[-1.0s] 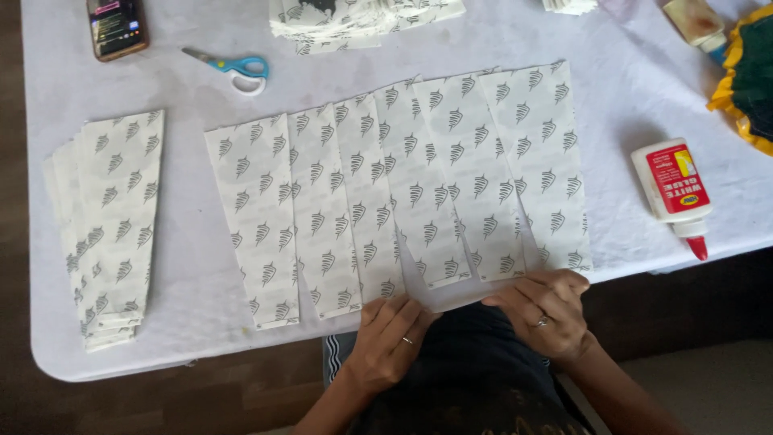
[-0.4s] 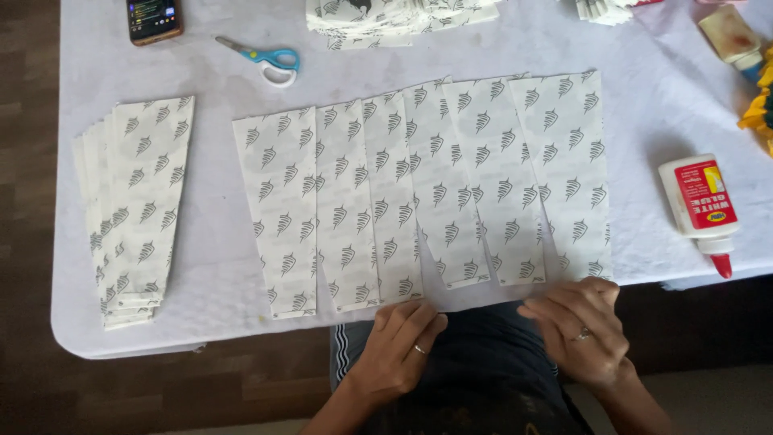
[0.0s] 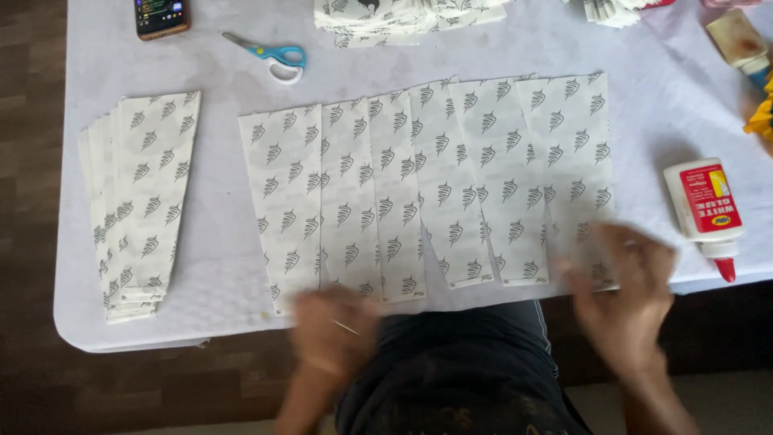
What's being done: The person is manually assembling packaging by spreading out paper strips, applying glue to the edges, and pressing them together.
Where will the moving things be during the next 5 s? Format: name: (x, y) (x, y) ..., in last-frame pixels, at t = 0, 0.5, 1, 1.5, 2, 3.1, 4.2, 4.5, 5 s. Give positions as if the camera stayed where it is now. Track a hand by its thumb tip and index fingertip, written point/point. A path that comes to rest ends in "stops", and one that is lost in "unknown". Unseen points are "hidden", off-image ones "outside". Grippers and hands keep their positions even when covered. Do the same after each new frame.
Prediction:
bunch of leaf-printed white paper strips: (429, 193) (419, 187) (428, 192) (419, 196) (401, 199) (405, 167) (381, 179) (376, 178) (441, 211)
left hand: (353, 320)/(354, 332) (336, 207)/(271, 189) (366, 209)/(312, 189) (425, 243)/(363, 190) (419, 229)/(355, 194) (385, 198)/(363, 175) (353, 184)/(374, 167) (370, 190)/(361, 168) (345, 225)/(294, 182)
right hand: (572, 263)/(596, 231) (500, 205)/(556, 197) (485, 206)/(539, 156) (447, 216)/(484, 159) (420, 212)/(452, 156) (420, 202)/(438, 63) (443, 253)/(446, 201) (438, 304)/(492, 215) (540, 224)/(565, 191)

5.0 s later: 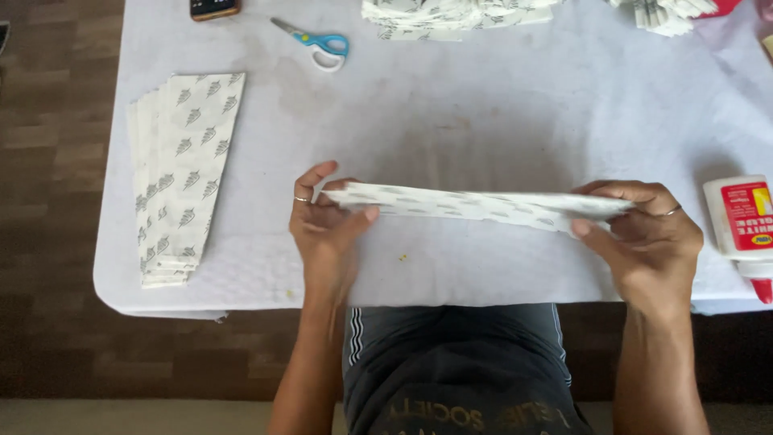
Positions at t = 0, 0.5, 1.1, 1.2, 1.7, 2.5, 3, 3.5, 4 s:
bunch of leaf-printed white paper strips: (473, 205) (495, 208) (503, 201) (502, 205) (500, 211) (502, 208) (500, 275) (453, 270) (447, 247)
left hand: (378, 212)/(330, 167) (417, 211)/(385, 161) (430, 209)/(403, 162) (431, 211)/(403, 164) (435, 211)/(410, 169) (436, 209)/(416, 176) (446, 241)/(388, 155) (682, 348)/(614, 354) (666, 327)/(677, 320)
right hand: (573, 227)/(602, 195) (675, 241)/(656, 188) (656, 206)/(666, 198) (635, 223)/(653, 207) (645, 217)/(643, 204) (593, 244)/(626, 189) (620, 296)/(663, 277) (593, 332)/(642, 328) (643, 326)/(608, 292)

